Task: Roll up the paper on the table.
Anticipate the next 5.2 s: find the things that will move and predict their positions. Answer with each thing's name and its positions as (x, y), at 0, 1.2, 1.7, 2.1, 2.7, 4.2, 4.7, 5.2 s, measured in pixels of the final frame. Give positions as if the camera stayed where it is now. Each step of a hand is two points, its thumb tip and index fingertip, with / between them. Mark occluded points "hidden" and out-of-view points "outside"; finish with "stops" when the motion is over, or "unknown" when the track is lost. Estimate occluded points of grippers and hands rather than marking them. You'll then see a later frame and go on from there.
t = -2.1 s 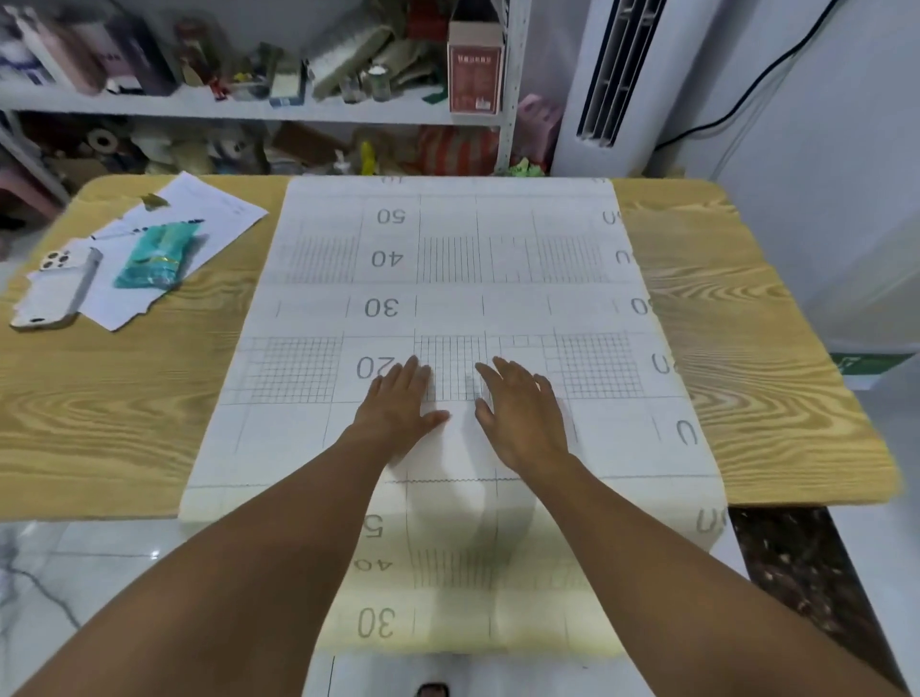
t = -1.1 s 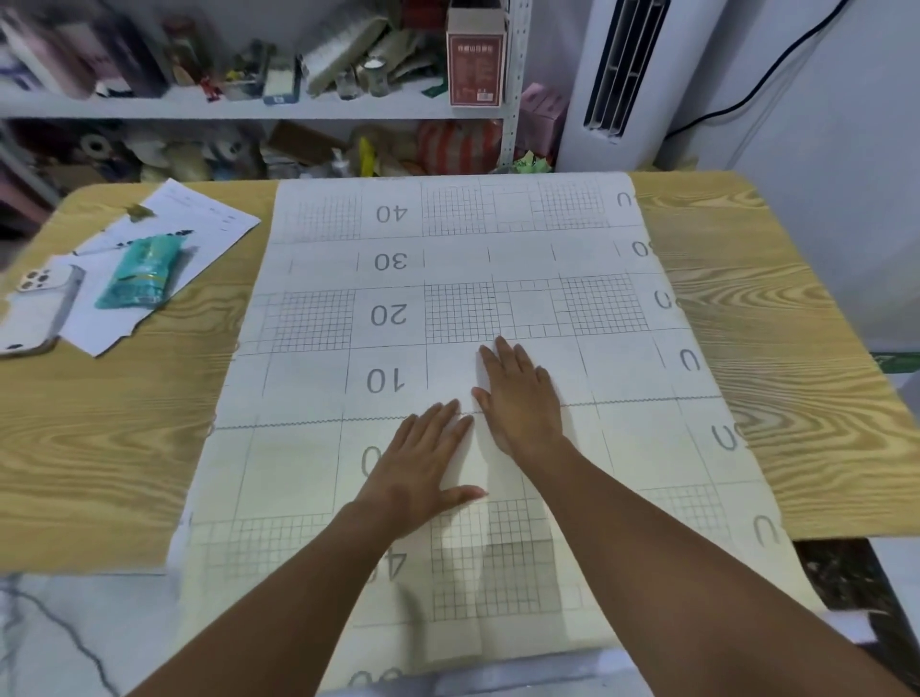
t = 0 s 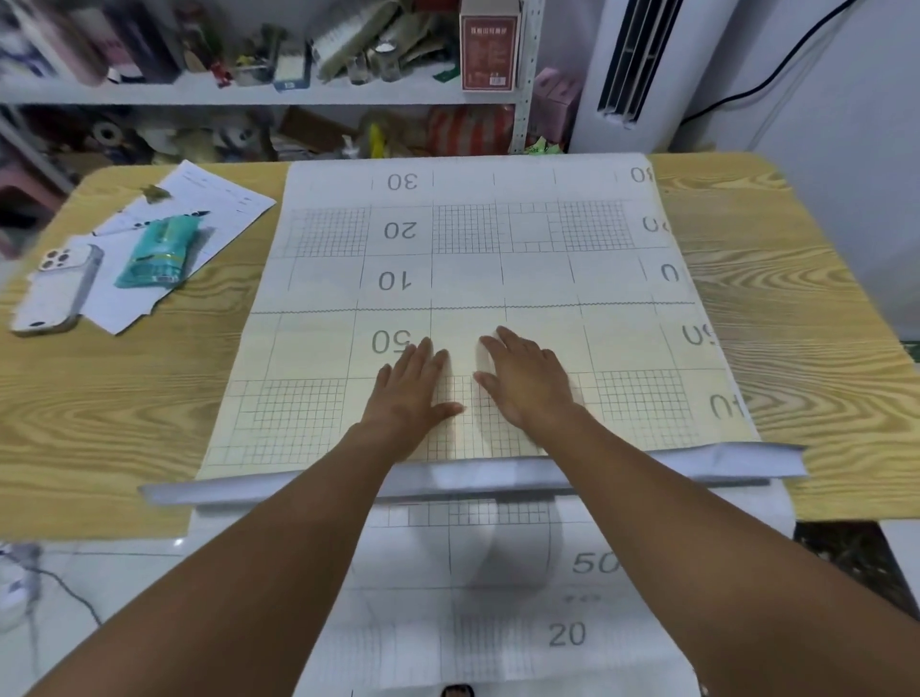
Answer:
grid-printed paper sheet with glossy white reverse: (467, 323) (484, 323) (483, 332) (486, 328) (483, 326) (467, 307) stops
left hand: (458, 400)/(439, 343) (450, 488)/(456, 449) (438, 489)/(448, 462) (434, 474)/(449, 445) (431, 465)/(439, 447) (422, 418)/(429, 388) (409, 470)/(412, 438) (414, 416)/(427, 394)
right hand: (477, 367)/(485, 330) (496, 454)/(504, 449) (488, 473)/(498, 457) (507, 477)/(514, 454) (519, 462)/(517, 448) (517, 431)/(516, 408) (521, 443)/(517, 431) (498, 438)/(508, 403)

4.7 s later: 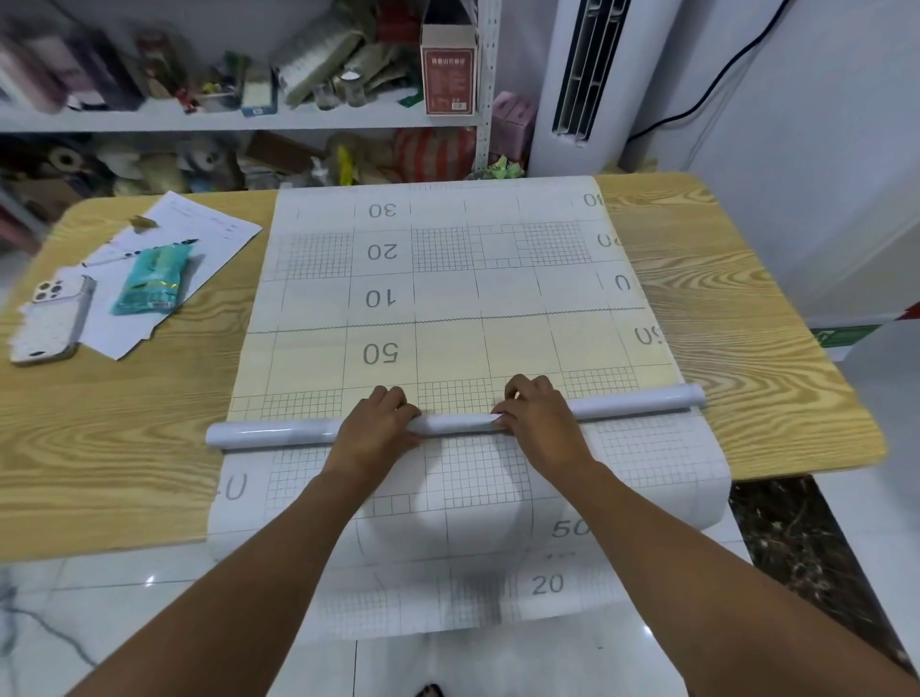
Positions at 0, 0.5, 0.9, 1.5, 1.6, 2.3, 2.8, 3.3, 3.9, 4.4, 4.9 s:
left hand: (407, 463)/(407, 434) (409, 415)/(419, 395) (393, 454)/(406, 424) (393, 435)/(409, 415) (391, 426)/(411, 408) (410, 429)/(415, 407) (382, 449)/(405, 427) (400, 440)/(410, 410) (395, 429)/(402, 415) (406, 461)/(404, 417) (398, 449)/(400, 425)
right hand: (504, 433)/(499, 422) (484, 429)/(490, 398) (489, 416)/(491, 407) (485, 424)/(491, 397) (486, 431)/(491, 393) (495, 408)/(499, 406) (498, 432)/(505, 407) (501, 418)/(505, 410) (488, 439)/(501, 402) (494, 433)/(504, 414) (492, 453)/(500, 410)

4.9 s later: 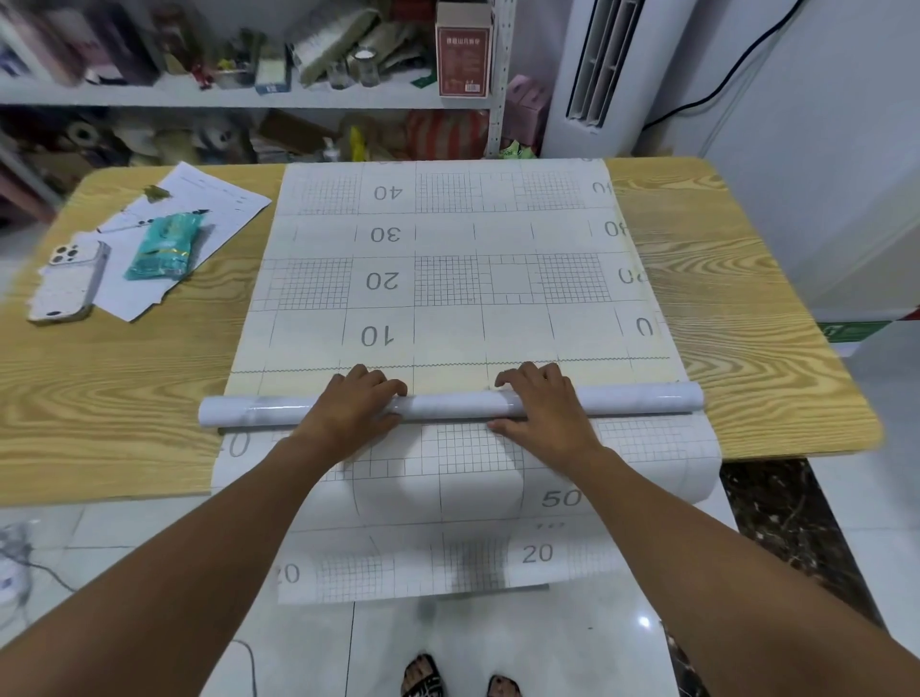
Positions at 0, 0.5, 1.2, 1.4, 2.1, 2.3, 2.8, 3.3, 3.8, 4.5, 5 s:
left hand: (395, 416)/(398, 393) (399, 427)/(396, 377) (389, 409)/(388, 391) (394, 391)/(393, 367) (392, 414)/(394, 384) (395, 407)/(391, 379) (387, 435)/(383, 399) (390, 402)/(391, 371) (384, 397)/(384, 381) (390, 401)/(388, 375) (386, 403)/(384, 382)
right hand: (486, 422)/(496, 382) (491, 405)/(499, 385) (488, 412)/(501, 375) (493, 402)/(503, 379) (500, 390)/(502, 360) (488, 404)/(503, 361) (498, 395)/(506, 379) (492, 396)/(500, 360) (498, 399)/(508, 377) (499, 396)/(503, 362) (500, 397)/(511, 375)

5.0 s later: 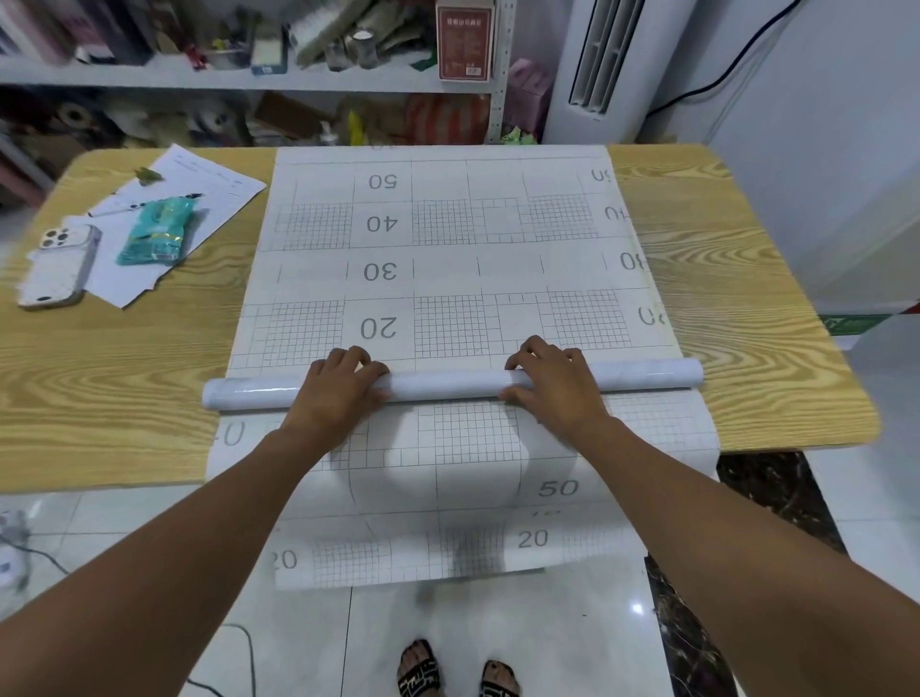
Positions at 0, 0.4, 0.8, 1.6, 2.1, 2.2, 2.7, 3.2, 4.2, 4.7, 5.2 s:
left hand: (382, 393)/(380, 371) (379, 404)/(379, 365) (359, 394)/(377, 373) (376, 400)/(370, 365) (354, 401)/(369, 373) (353, 409)/(367, 370) (378, 394)/(372, 351) (351, 399)/(370, 369) (391, 393)/(385, 360) (372, 391)/(393, 355) (415, 387)/(407, 339)
right hand: (498, 387)/(510, 365) (500, 376)/(507, 362) (497, 396)/(507, 362) (504, 381)/(499, 355) (494, 397)/(506, 363) (496, 392)/(506, 361) (509, 388)/(505, 361) (486, 391)/(503, 363) (503, 376)/(501, 361) (488, 392)/(503, 362) (495, 368)/(496, 354)

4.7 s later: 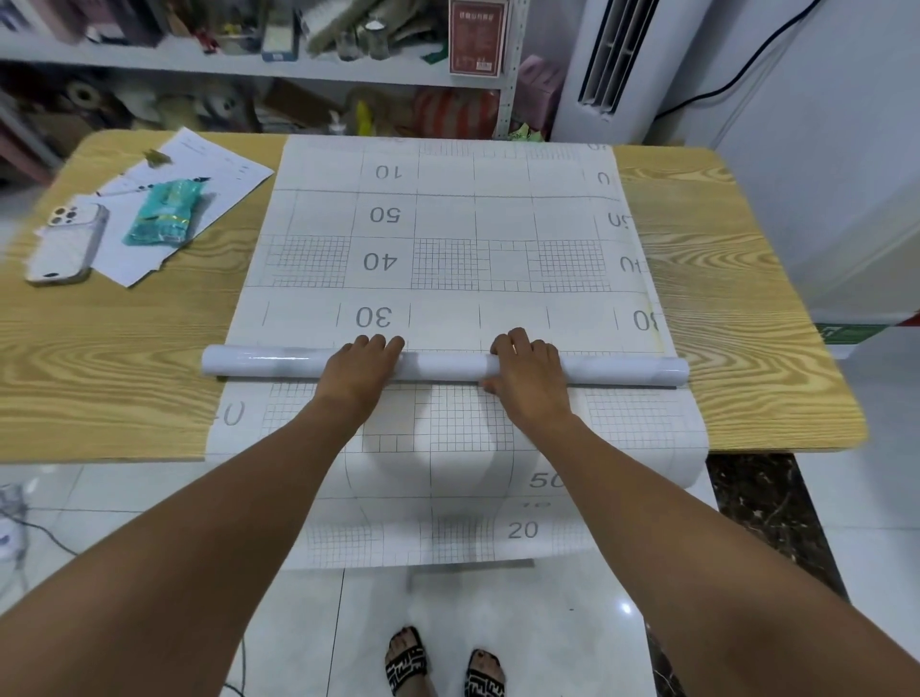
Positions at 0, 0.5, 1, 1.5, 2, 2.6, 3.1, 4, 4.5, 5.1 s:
left hand: (371, 378)/(393, 343) (413, 376)/(407, 328) (393, 367)/(400, 346) (404, 364)/(405, 344) (412, 386)/(415, 352) (410, 364)/(408, 343) (406, 390)/(406, 349) (401, 399)/(400, 347) (401, 387)/(398, 349) (393, 365)/(394, 350)
right hand: (485, 383)/(501, 355) (492, 360)/(494, 346) (490, 358)/(491, 340) (493, 377)/(497, 350) (496, 370)/(497, 348) (489, 383)/(499, 350) (494, 368)/(509, 351) (479, 382)/(496, 361) (484, 365)/(501, 343) (481, 384)/(494, 344)

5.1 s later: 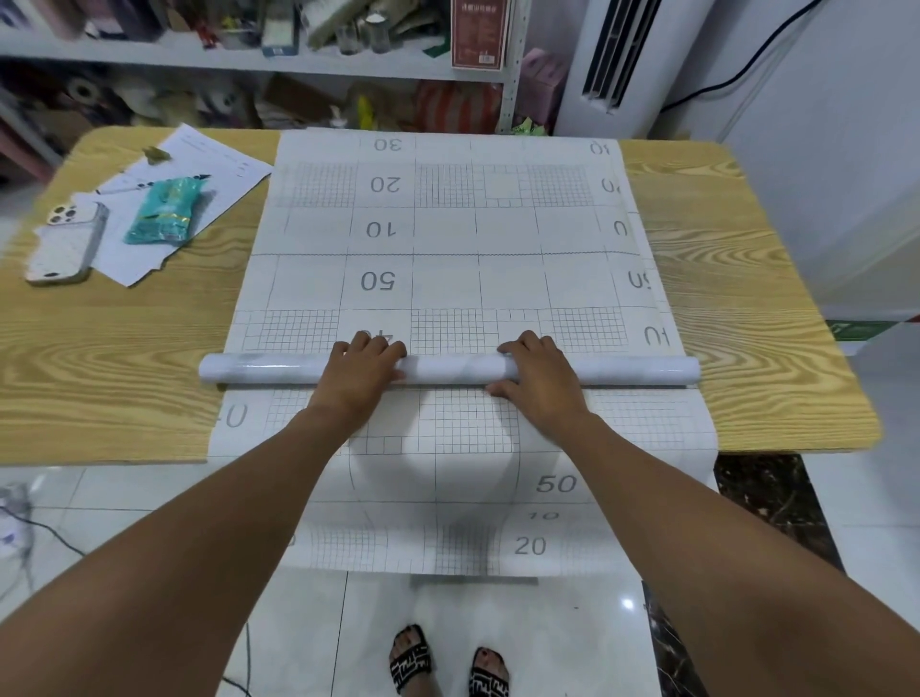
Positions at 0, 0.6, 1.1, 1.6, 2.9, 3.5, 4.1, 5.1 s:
left hand: (397, 366)/(398, 350) (402, 374)/(400, 332) (399, 365)/(397, 351) (408, 394)/(399, 359) (415, 401)/(405, 363) (405, 375)/(408, 348) (403, 407)/(396, 369) (400, 378)/(402, 361)
right hand: (486, 384)/(499, 344) (491, 362)/(501, 349) (485, 381)/(506, 354) (495, 370)/(503, 343) (500, 370)/(512, 363) (491, 393)/(506, 354) (501, 376)/(508, 358) (501, 381)/(509, 360)

